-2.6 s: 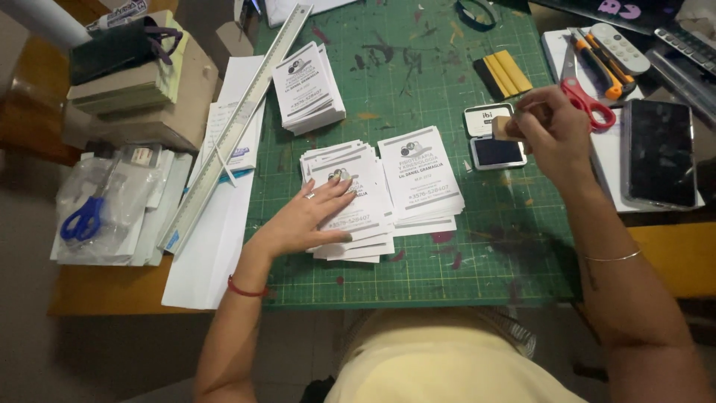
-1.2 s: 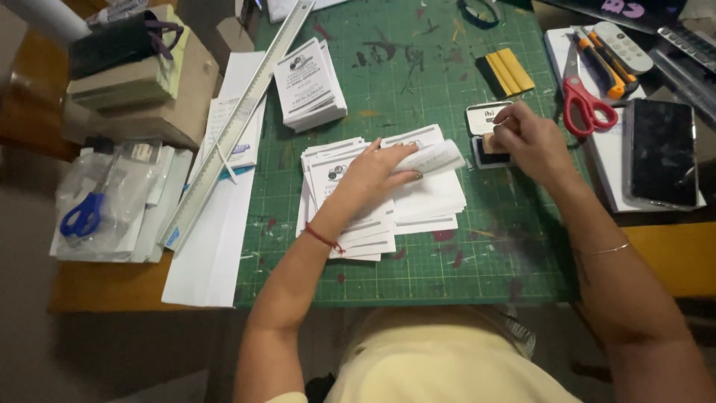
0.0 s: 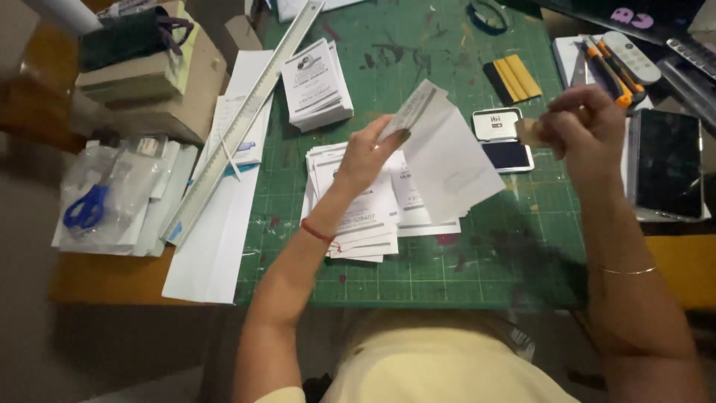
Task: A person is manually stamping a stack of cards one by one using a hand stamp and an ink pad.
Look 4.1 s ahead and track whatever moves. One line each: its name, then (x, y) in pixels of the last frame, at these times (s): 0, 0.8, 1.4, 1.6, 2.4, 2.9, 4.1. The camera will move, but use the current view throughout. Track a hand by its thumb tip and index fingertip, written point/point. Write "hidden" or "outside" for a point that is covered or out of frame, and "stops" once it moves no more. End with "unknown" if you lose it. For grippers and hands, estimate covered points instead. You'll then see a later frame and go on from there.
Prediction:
small wooden hand stamp: (530, 131) (499, 148) (499, 147) (500, 149) (499, 148) (499, 145) (429, 192)
folded white printed card: (444, 154) (350, 196) (341, 195) stops
folded white printed card: (412, 196) (412, 196) (412, 196) (412, 196) (435, 172) (431, 172) (428, 169)
left hand: (406, 133)/(407, 116) (347, 217)/(354, 186) (420, 214)/(419, 159) (414, 212)/(418, 158) (429, 208)/(432, 168) (429, 216)/(432, 169) (419, 161)/(417, 139)
right hand: (553, 115)/(553, 111) (505, 138)/(502, 124) (503, 140)/(502, 127) (506, 145)/(502, 132) (505, 142)/(502, 128) (507, 135)/(502, 125) (435, 186)/(434, 176)

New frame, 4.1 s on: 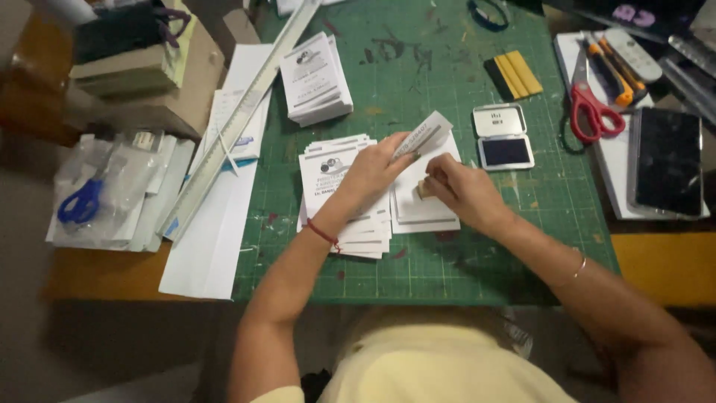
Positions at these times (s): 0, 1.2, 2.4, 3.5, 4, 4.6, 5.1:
small wooden hand stamp: (426, 188) (508, 134) (499, 144) (439, 184) (425, 191) (515, 121) (492, 150)
folded white printed card: (425, 166) (342, 192) (340, 192) (340, 192) (340, 192) (340, 192) hidden
folded white printed card: hidden (430, 170) (430, 167) (427, 159) (423, 154) (421, 126) (341, 201)
left hand: (416, 157)/(414, 135) (336, 225)/(345, 197) (427, 202)/(433, 156) (407, 153)/(414, 141) (403, 150)/(411, 136) (368, 110)/(376, 113) (325, 206)/(342, 197)
right hand: (432, 182)/(431, 171) (521, 119)/(517, 111) (503, 137)/(499, 123) (449, 178)/(438, 165) (433, 184)/(429, 171) (537, 106)/(537, 97) (500, 141)/(493, 126)

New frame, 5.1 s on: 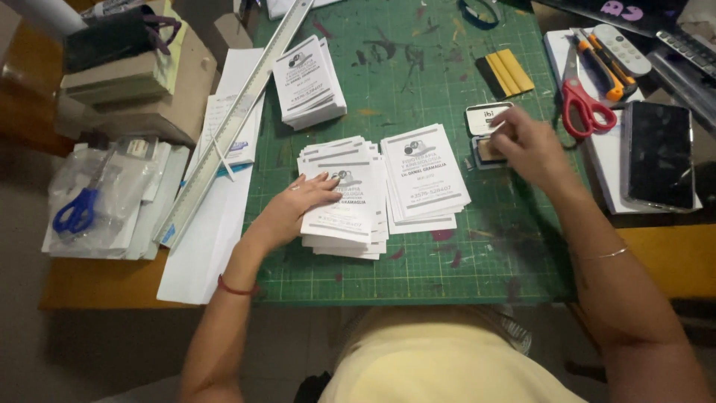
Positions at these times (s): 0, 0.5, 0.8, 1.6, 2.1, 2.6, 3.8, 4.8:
small wooden hand stamp: (489, 149) (493, 143) (494, 145) (495, 144) (495, 142) (497, 141) (423, 188) (506, 131)
folded white printed card: (425, 170) (425, 170) (425, 170) (425, 170) (426, 166) (427, 166) (422, 163) (349, 166)
left hand: (324, 207)/(340, 197) (314, 214)/(342, 203) (388, 201)/(408, 168) (445, 231)/(453, 158) (426, 212)/(429, 152) (417, 168)/(423, 132) (403, 156)/(411, 126) (324, 169)/(339, 128)
right hand: (496, 140)/(489, 125) (500, 133)/(496, 123) (499, 139)/(496, 126) (501, 138)/(497, 125) (504, 130)/(498, 119) (503, 131)/(498, 120) (431, 179)/(423, 168) (522, 115)/(520, 108)

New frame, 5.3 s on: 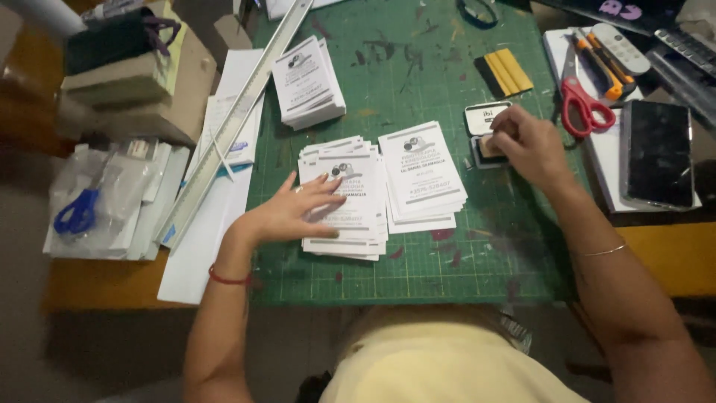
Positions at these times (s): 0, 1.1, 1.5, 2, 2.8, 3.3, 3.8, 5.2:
small wooden hand stamp: (490, 147) (493, 146) (493, 145) (497, 135) (501, 146) (500, 144) (505, 146) (427, 184)
left hand: (339, 237)/(348, 199) (420, 211)/(424, 160) (407, 181)/(419, 153) (419, 169)/(421, 158) (417, 163)/(412, 161) (415, 160)/(412, 161) (413, 159)/(413, 161) (406, 152)/(405, 156)
right hand: (496, 137)/(495, 128) (499, 136)/(495, 126) (500, 136)/(496, 125) (508, 125)/(502, 115) (506, 135)/(501, 125) (505, 137)/(500, 126) (513, 139)/(512, 125) (434, 180)/(421, 169)

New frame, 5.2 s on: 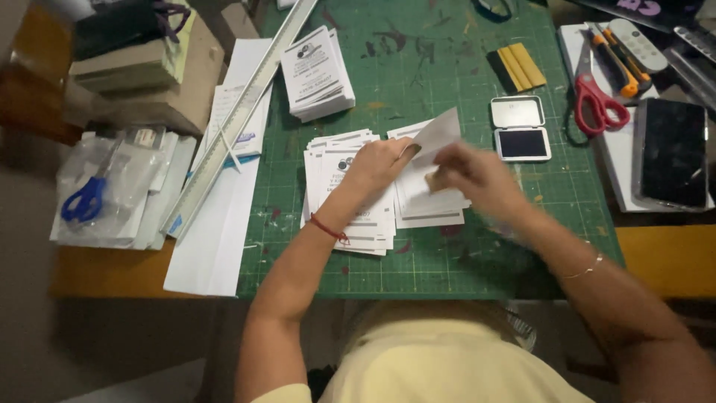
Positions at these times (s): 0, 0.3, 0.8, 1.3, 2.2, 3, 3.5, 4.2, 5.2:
small wooden hand stamp: (437, 180) (523, 122) (524, 122) (523, 125) stops
folded white printed card: (430, 160) (440, 165) (356, 167) (349, 185) (344, 180) stops
left hand: (417, 148)/(415, 152) (422, 146)/(424, 132) (353, 166)/(351, 133) (304, 192)/(341, 168) (388, 154)/(372, 114) (466, 231)/(475, 176) (516, 401)/(617, 357) (427, 207)/(430, 148) (428, 201)/(430, 151)
right hand: (444, 177)/(431, 166) (545, 108)/(541, 101) (541, 109)/(540, 103) (540, 112)/(538, 102) (538, 113)/(533, 105) (539, 111)/(537, 103) (538, 111)/(536, 102) (533, 115)/(530, 105) (533, 114)/(529, 103)

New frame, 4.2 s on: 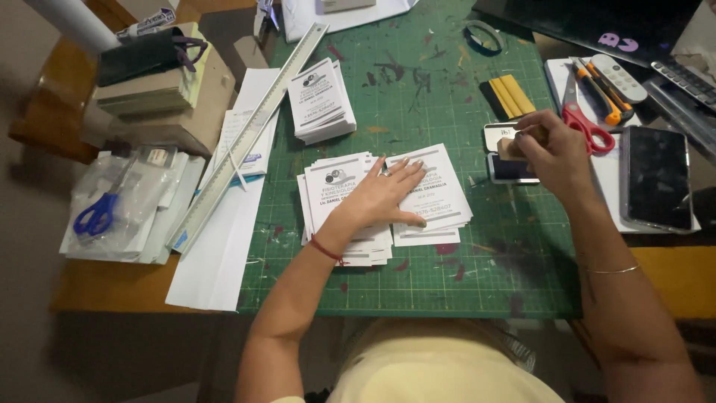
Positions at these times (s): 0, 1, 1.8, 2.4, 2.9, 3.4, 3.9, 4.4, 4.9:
small wooden hand stamp: (510, 149) (510, 149) (515, 148) (505, 163) (505, 158) (439, 202) (425, 211) (514, 139) (507, 141)
folded white printed card: (428, 186) (429, 186) (432, 188) (430, 183) (430, 182) (426, 179) (425, 179) (458, 169) (341, 201)
left hand: (424, 225)/(426, 169) (425, 219)/(426, 171) (424, 192)/(427, 157) (412, 178)/(435, 148) (409, 179)/(438, 152) (407, 176)/(432, 147) (407, 178)/(430, 147) (398, 153)/(419, 122) (338, 212)/(360, 181)
right hand: (521, 137)/(518, 128) (521, 136)/(517, 126) (528, 134)/(525, 126) (510, 157)/(506, 145) (509, 149)/(505, 139) (447, 197)/(435, 182) (431, 203)/(424, 191) (540, 127)/(538, 121) (525, 127)/(522, 121)

